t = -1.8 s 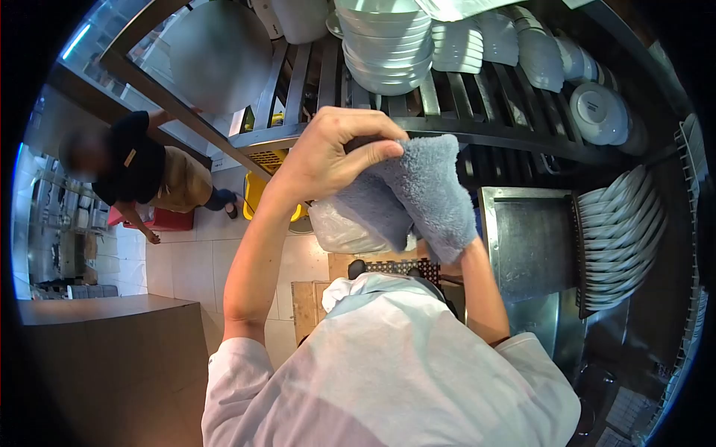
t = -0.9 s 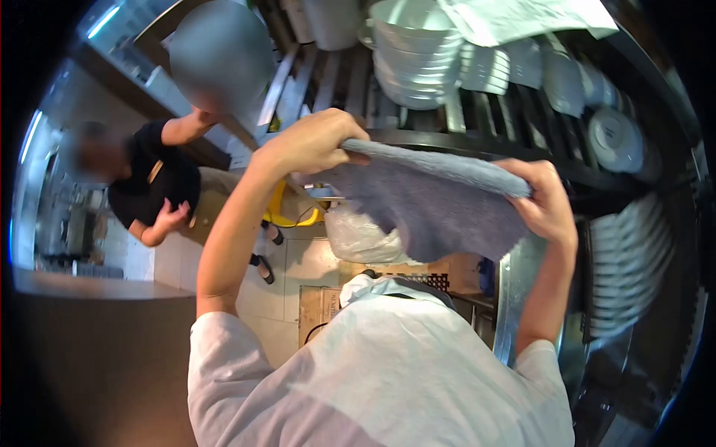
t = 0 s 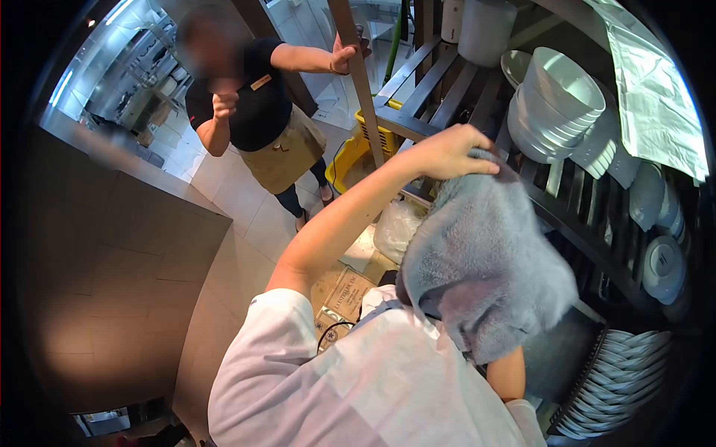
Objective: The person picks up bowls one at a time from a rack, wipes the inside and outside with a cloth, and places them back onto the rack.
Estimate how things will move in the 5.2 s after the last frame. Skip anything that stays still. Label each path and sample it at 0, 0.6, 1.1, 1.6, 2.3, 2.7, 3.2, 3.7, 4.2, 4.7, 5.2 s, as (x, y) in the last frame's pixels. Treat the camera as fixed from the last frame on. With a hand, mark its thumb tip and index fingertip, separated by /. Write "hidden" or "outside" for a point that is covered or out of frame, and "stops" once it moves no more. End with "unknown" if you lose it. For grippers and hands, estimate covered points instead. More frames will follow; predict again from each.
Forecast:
gray fluffy cloth: (487, 263) (491, 272) (478, 259) (523, 276) (538, 316) (564, 281) (548, 242) (544, 312) (489, 297) (488, 294) (518, 282)
white bowl: (564, 84) (564, 84) (564, 84) (564, 84) (567, 86) (515, 71) (512, 224) (496, 256) (498, 253) (464, 250) (468, 247)
left hand: (497, 167)/(497, 157) (492, 174)/(495, 163) (515, 271)/(527, 232) (533, 146)/(545, 140) (589, 68)/(583, 64) (479, 30)/(496, 59) (542, 240)/(494, 211) (496, 223)/(512, 241) (491, 239)/(499, 229) (462, 229)/(472, 220) (457, 224)/(465, 217)
right hand: (509, 254)/(505, 258) (496, 247)/(494, 249) (495, 247)/(493, 247) (524, 262)/(521, 260) (540, 293)/(539, 287) (553, 274)/(552, 266) (540, 240)/(539, 231) (543, 295)/(543, 286) (489, 283)/(490, 275) (470, 282)/(471, 274) (501, 287)/(505, 280)

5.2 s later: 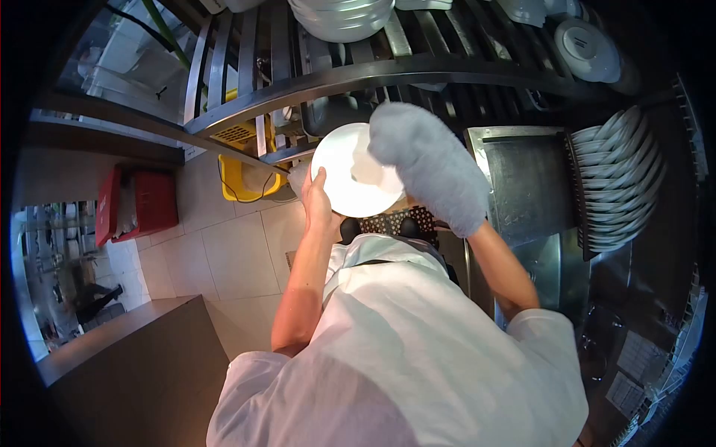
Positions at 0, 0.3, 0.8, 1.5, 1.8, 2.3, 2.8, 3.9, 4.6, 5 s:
gray fluffy cloth: (431, 165) (410, 218) (426, 200) (445, 202) (481, 187) (481, 213) (489, 160) (416, 186) (407, 163) (405, 178)
white bowl: (358, 170) (357, 169) (238, 59) (247, 47) (255, 50) stops
white bowl: outside outside outside outside outside outside (375, 67) (403, 162) (392, 204) (371, 146)
left hand: (324, 162)/(330, 148) (334, 143)/(341, 144) (215, 62)/(215, 63) (220, 51)/(224, 54) outside outside (317, 88)/(306, 45) (371, 163)/(367, 146) (368, 183)/(369, 167) (345, 158)/(345, 118)
right hand: (417, 183)/(416, 174) (359, 186)/(358, 174) (402, 205)/(400, 189) (420, 190)/(420, 171) (476, 175)/(477, 156) (465, 195)/(468, 170) (473, 154)/(475, 131) (408, 204)/(407, 188) (402, 165)/(399, 147) (382, 171)/(388, 153)

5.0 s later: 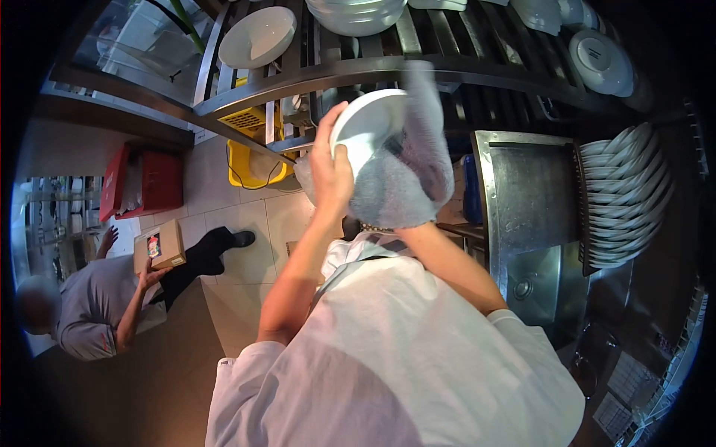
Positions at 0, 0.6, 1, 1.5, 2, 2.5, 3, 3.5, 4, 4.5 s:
gray fluffy cloth: (405, 173) (411, 195) (418, 139) (404, 182) (420, 198) (415, 194) (423, 196) (436, 217) (463, 172) (397, 148)
white bowl: (369, 136) (372, 127) (350, 148) (228, 18) (248, 22) (250, 29) (262, 28) stops
white bowl: outside outside outside outside outside outside outside outside outside (347, 116)
left hand: (344, 147)/(347, 108) (330, 122)/(336, 119) (331, 116)/(330, 113) (204, 31)/(205, 29) (220, 30)/(223, 39) (224, 43)/(224, 53) outside/(223, 4) outside outside (349, 111)/(344, 98)
right hand: (383, 164)/(390, 148) (402, 172)/(405, 147) (356, 149)/(364, 104) (359, 173)/(379, 99) (389, 188)/(414, 129) (391, 186)/(411, 130) (400, 186)/(414, 134) (407, 199)/(417, 155) (451, 180)/(453, 139) (380, 157)/(380, 123)

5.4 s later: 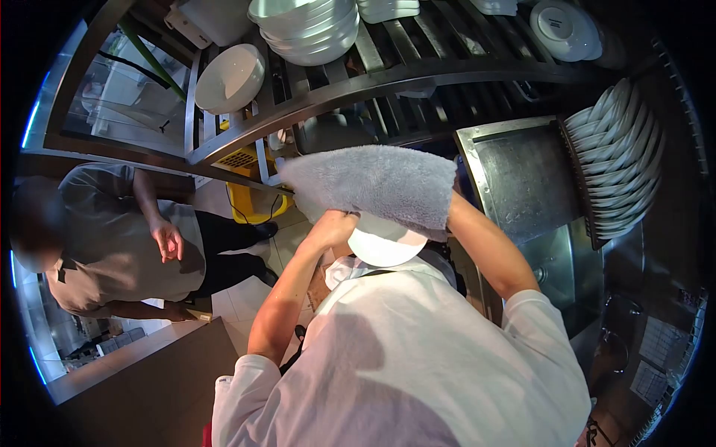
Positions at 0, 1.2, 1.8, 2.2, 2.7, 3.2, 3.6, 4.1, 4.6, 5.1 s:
gray fluffy cloth: (380, 188) (438, 190) (386, 205) (407, 213) (411, 208) (437, 212) (440, 230) (452, 175) (372, 151) (386, 185)
white bowl: (386, 237) (350, 170) (218, 84) (218, 58) (228, 70) stops
white bowl: (298, 9) (298, 9) (298, 9) (298, 9) (298, 9) (298, 9) outside (255, 4) (312, 121) (331, 152)
left hand: (358, 211)/(358, 196) (323, 150)/(332, 153) (194, 92)/(193, 87) (188, 80)/(196, 74) (195, 87)/(201, 83) (191, 67)/(184, 66) (267, 1)/(264, 15) (217, 24)/(214, 9) (313, 128)/(307, 108) (312, 154)/(305, 137)
right hand: (379, 191)/(372, 174) (409, 191)/(413, 185) (366, 204)/(369, 191) (374, 213)/(379, 195) (378, 210)/(385, 187) (414, 221)/(424, 195) (419, 225)/(420, 202) (416, 165)/(426, 132) (362, 168)/(363, 147) (376, 185)/(373, 170)

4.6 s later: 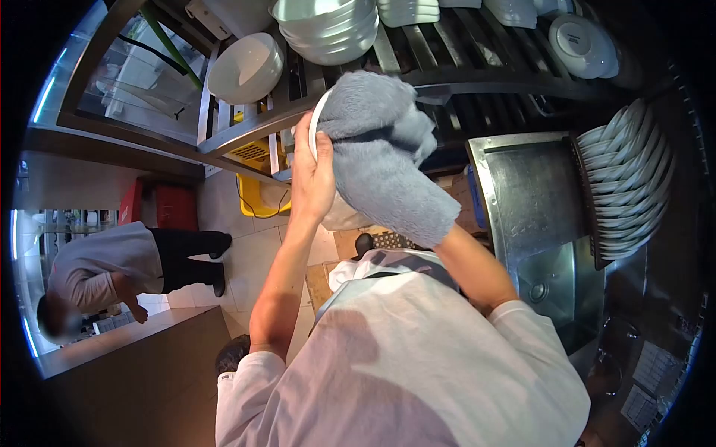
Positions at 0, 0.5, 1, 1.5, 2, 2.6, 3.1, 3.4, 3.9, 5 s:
gray fluffy cloth: (383, 154) (394, 189) (405, 180) (395, 168) (434, 153) (409, 197) (459, 196) (404, 209) (393, 217) (447, 147)
white bowl: (324, 121) (342, 152) (351, 163) (375, 115) (364, 153) (222, 54) (237, 61) (240, 66) stops
white bowl: (320, 7) (320, 7) (320, 7) (320, 7) (320, 7) (320, 7) (320, 7) (320, 7) (300, 13) (277, 51)
left hand: (325, 127)/(321, 107) (322, 153)/(317, 135) (327, 180)/(329, 133) (336, 142)/(321, 109) (330, 118)/(336, 121) (197, 67)/(201, 67) (210, 69)/(214, 77) (218, 69)/(212, 89) (265, 15)/(258, 24) (260, 81)/(249, 52)
right hand: (371, 170)/(373, 150) (384, 189)/(382, 173) (378, 154)/(376, 147) (368, 158)/(367, 142) (381, 159)/(386, 140) (399, 181)/(401, 162) (446, 174)/(451, 158) (397, 200)/(402, 178) (389, 218)/(388, 204) (428, 149)/(433, 130)

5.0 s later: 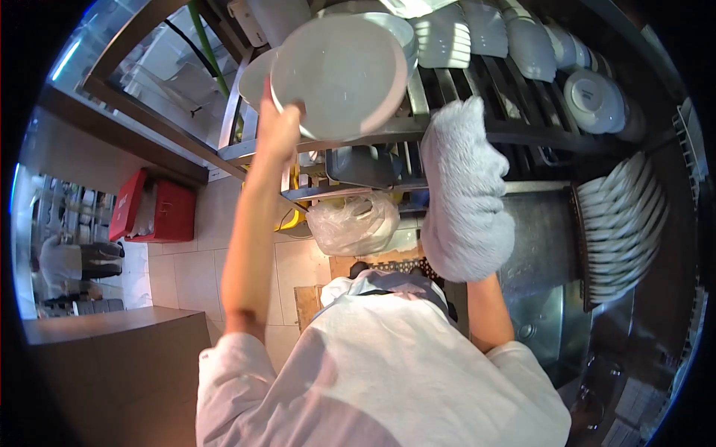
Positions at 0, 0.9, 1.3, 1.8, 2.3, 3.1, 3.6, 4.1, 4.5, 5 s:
gray fluffy cloth: (467, 192) (389, 223) (410, 217) (438, 238) (388, 258) (489, 244) (447, 253) (449, 249) (416, 259) (449, 259)
white bowl: (338, 77) (338, 206) (357, 220) (386, 192) (358, 173) (265, 55) (282, 67) (300, 78) stops
white bowl: (392, 29) (392, 29) (392, 29) (392, 29) (392, 29) (392, 29) (392, 29) (392, 29) (373, 41) (361, 34)
left hand: (307, 101)/(298, 68) (325, 206)/(322, 182) (340, 219)/(358, 182) (354, 179)/(348, 159) (319, 145)/(319, 141) (227, 61)/(231, 64) (246, 62)/(240, 68) (269, 44)/(256, 44) (337, 36)/(324, 36) (324, 14)/(317, 8)
right hand: (450, 193)/(454, 175) (358, 215)/(362, 188) (386, 193)/(392, 164) (415, 233)/(419, 205) (366, 253)/(374, 218) (495, 237)/(511, 212) (448, 256)/(461, 228) (435, 257)/(449, 228) (411, 268)/(422, 239) (436, 265)/(449, 241)

